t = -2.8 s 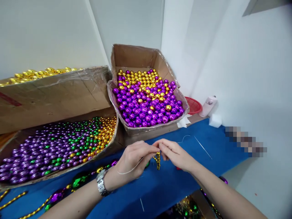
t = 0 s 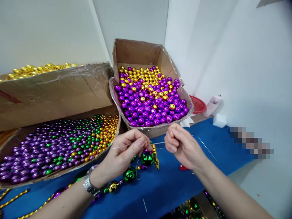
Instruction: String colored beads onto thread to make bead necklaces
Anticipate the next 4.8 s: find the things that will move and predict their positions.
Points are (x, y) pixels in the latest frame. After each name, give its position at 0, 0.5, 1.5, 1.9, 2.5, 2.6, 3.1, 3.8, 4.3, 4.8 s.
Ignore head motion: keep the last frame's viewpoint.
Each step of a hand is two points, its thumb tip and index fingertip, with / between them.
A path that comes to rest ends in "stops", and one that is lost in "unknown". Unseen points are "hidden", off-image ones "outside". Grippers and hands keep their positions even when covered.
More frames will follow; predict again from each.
purple, green and gold bead necklace: (130, 174) (129, 175) (120, 178) (121, 187) (126, 183) (126, 184) (126, 184) (107, 170) (119, 185) (116, 185)
left hand: (146, 139)/(146, 147) (143, 147)/(146, 153) (133, 122)/(131, 134) (153, 154)/(154, 158) (146, 142)/(149, 147) (143, 138)/(147, 142) (153, 148)/(149, 155) (151, 164)/(152, 169) (126, 158)/(127, 168) (127, 163)/(129, 161)
right hand: (171, 129)/(174, 137) (167, 140)/(165, 142) (152, 127)/(159, 129) (160, 143)/(167, 151) (157, 150)/(152, 139) (156, 150)/(149, 143) (154, 150)/(144, 148) (156, 156)/(152, 154) (147, 149)/(146, 153) (135, 162)/(132, 164)

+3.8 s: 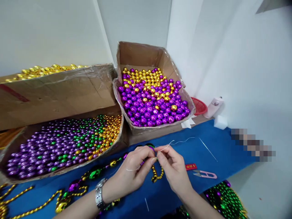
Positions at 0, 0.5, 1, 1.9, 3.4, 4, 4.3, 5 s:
purple, green and gold bead necklace: (113, 165) (124, 180) (121, 181) (120, 182) (127, 180) stops
left hand: (155, 161)/(155, 166) (131, 156)/(131, 164) (131, 160)/(133, 159) (123, 161)/(128, 168) (126, 154)/(124, 166) (135, 152)/(134, 161) (132, 151)/(134, 158) (133, 154)/(133, 160)
right hand: (159, 154)/(155, 152) (150, 147)/(149, 152) (138, 160)/(136, 162) (135, 157)/(133, 160) (157, 150)/(157, 160) (133, 141)/(129, 140) (141, 153)/(135, 150) (134, 161)/(133, 166)

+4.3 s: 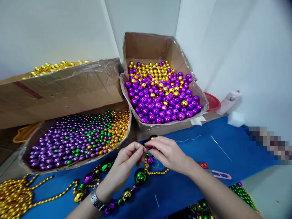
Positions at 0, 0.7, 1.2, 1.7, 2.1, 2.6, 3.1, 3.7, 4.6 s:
purple, green and gold bead necklace: (141, 176) (140, 178) (139, 179) (138, 181) (138, 180) (140, 180) (155, 150) (184, 160) (179, 157)
left hand: (143, 149)/(145, 156) (144, 152)/(144, 158) (139, 151)/(141, 156) (137, 151)/(136, 157) (138, 150)/(136, 159) (147, 158)/(147, 165) (177, 171)/(181, 151) (190, 170)/(191, 151) (188, 163)/(190, 155)
right hand: (152, 151)/(146, 148) (145, 159)/(144, 164) (148, 157)/(149, 160) (166, 140)/(165, 144) (168, 143)/(171, 151) (155, 165)/(152, 160) (185, 145)/(180, 150) (205, 136)/(200, 140) (203, 166)/(198, 160)

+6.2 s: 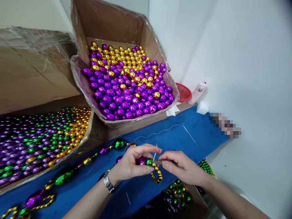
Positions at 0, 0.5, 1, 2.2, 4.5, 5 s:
purple, green and gold bead necklace: (141, 162) (137, 158) (137, 157) (138, 159) hidden hidden
pink thread snips: (160, 162) (176, 144) (182, 146) stops
red lighter: (171, 154) (171, 154) (168, 154) (158, 148) (171, 153) (171, 153)
left hand: (153, 172)/(160, 152) (148, 164)/(151, 142) (146, 161)/(150, 139) (147, 166)/(152, 138) unknown
right hand: (161, 165)/(159, 168) (175, 144)/(175, 140) (173, 155)/(166, 151) (153, 151)/(156, 152) unknown

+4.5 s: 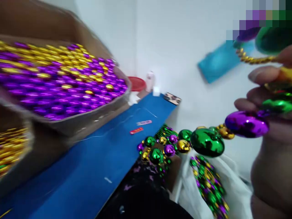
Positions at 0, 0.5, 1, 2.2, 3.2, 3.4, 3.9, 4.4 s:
purple, green and gold bead necklace: hidden (265, 176) (212, 181) hidden hidden hidden hidden hidden
white thread: (131, 127) (131, 127) (131, 127) (131, 127) (127, 133) (127, 133) (132, 156) (120, 136)

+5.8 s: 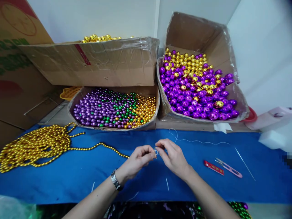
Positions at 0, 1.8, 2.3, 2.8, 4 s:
gold bead strand: (106, 145) (107, 162) (127, 180) (128, 187) (159, 142)
white thread: (177, 138) (180, 147) (180, 144) (179, 151) (192, 149)
left hand: (157, 154)/(156, 158) (139, 171)/(143, 167) (90, 187)/(94, 185) unknown
right hand: (160, 149)/(156, 146) (154, 160)/(152, 161) (174, 177)/(175, 178) (173, 183)/(175, 186) (134, 159)/(134, 158)

